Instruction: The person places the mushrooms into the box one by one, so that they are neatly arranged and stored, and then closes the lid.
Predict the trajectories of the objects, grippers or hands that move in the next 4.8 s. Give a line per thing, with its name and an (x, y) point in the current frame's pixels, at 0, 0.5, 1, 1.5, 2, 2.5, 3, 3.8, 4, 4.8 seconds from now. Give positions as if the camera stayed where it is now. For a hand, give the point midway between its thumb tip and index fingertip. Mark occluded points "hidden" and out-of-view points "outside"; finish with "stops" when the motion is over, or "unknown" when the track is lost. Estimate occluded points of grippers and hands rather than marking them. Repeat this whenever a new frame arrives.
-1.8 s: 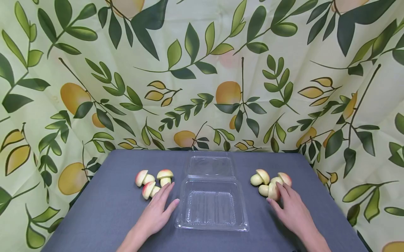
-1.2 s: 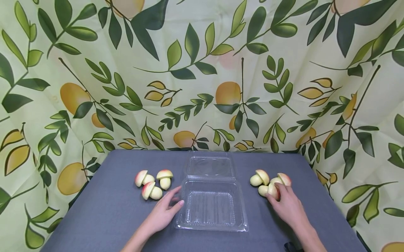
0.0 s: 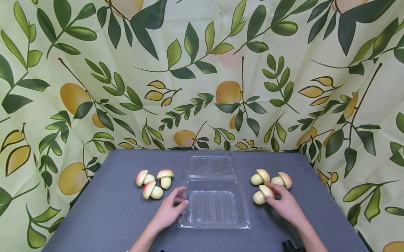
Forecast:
red-capped toy mushroom: (263, 195) (257, 192) (246, 188) (234, 187) (223, 187) (212, 190) (205, 193) (198, 195) stops
right hand: (268, 191) (261, 188) (251, 184) (238, 183) (226, 184) (214, 187) (206, 191) (198, 193) (198, 193) (212, 191)

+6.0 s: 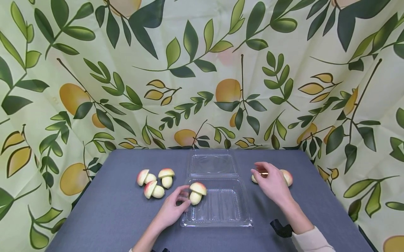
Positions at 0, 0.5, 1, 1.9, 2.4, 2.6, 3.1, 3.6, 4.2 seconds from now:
red-capped toy mushroom: (260, 176) (260, 176) (261, 174) (257, 176) (255, 178) (253, 177) (244, 178) (233, 183) (221, 188)
right hand: (257, 169) (266, 166) (265, 167) (262, 171) (260, 172) (258, 172) (248, 173) (236, 178) (223, 184)

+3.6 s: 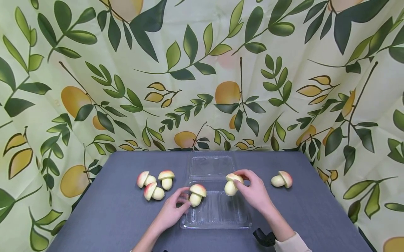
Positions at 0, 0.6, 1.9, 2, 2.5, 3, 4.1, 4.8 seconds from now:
red-capped toy mushroom: (233, 184) (221, 189) (213, 195) stops
right hand: (235, 180) (223, 185) (214, 192) (214, 191) (219, 190) (228, 186) (268, 173) (288, 172)

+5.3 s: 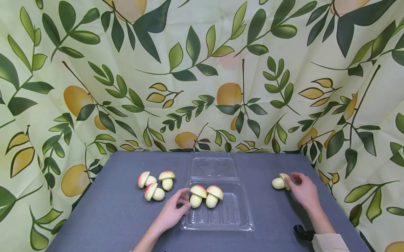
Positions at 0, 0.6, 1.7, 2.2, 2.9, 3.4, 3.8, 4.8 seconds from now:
red-capped toy mushroom: (282, 182) (282, 182) (262, 187) (257, 185) (246, 187) (239, 191) (232, 194) (228, 201)
right hand: (293, 178) (290, 179) (269, 184) (263, 181) (251, 183) (242, 188) (235, 192) (231, 197)

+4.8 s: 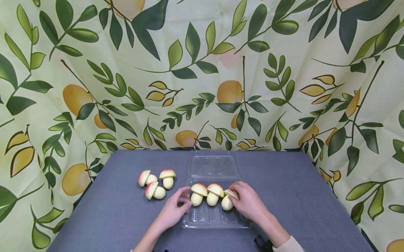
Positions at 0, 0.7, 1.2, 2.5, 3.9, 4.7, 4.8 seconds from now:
red-capped toy mushroom: (155, 190) (155, 190) (155, 190) (155, 190) (156, 191) (160, 193) (163, 194)
left hand: (193, 197) (193, 197) (193, 196) (182, 193) (156, 187) (162, 188) (165, 189)
right hand: (232, 195) (233, 191) (242, 188) (245, 199) stops

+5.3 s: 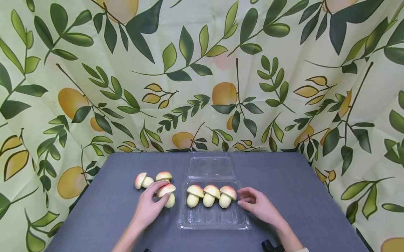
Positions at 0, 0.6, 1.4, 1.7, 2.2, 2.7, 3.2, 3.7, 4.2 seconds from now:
red-capped toy mushroom: (167, 195) (183, 196) (207, 204) (215, 209) (226, 212) (231, 214) stops
left hand: (170, 190) (187, 191) (211, 201) (220, 207) (232, 210) (237, 213) (236, 213) (228, 210) (213, 203)

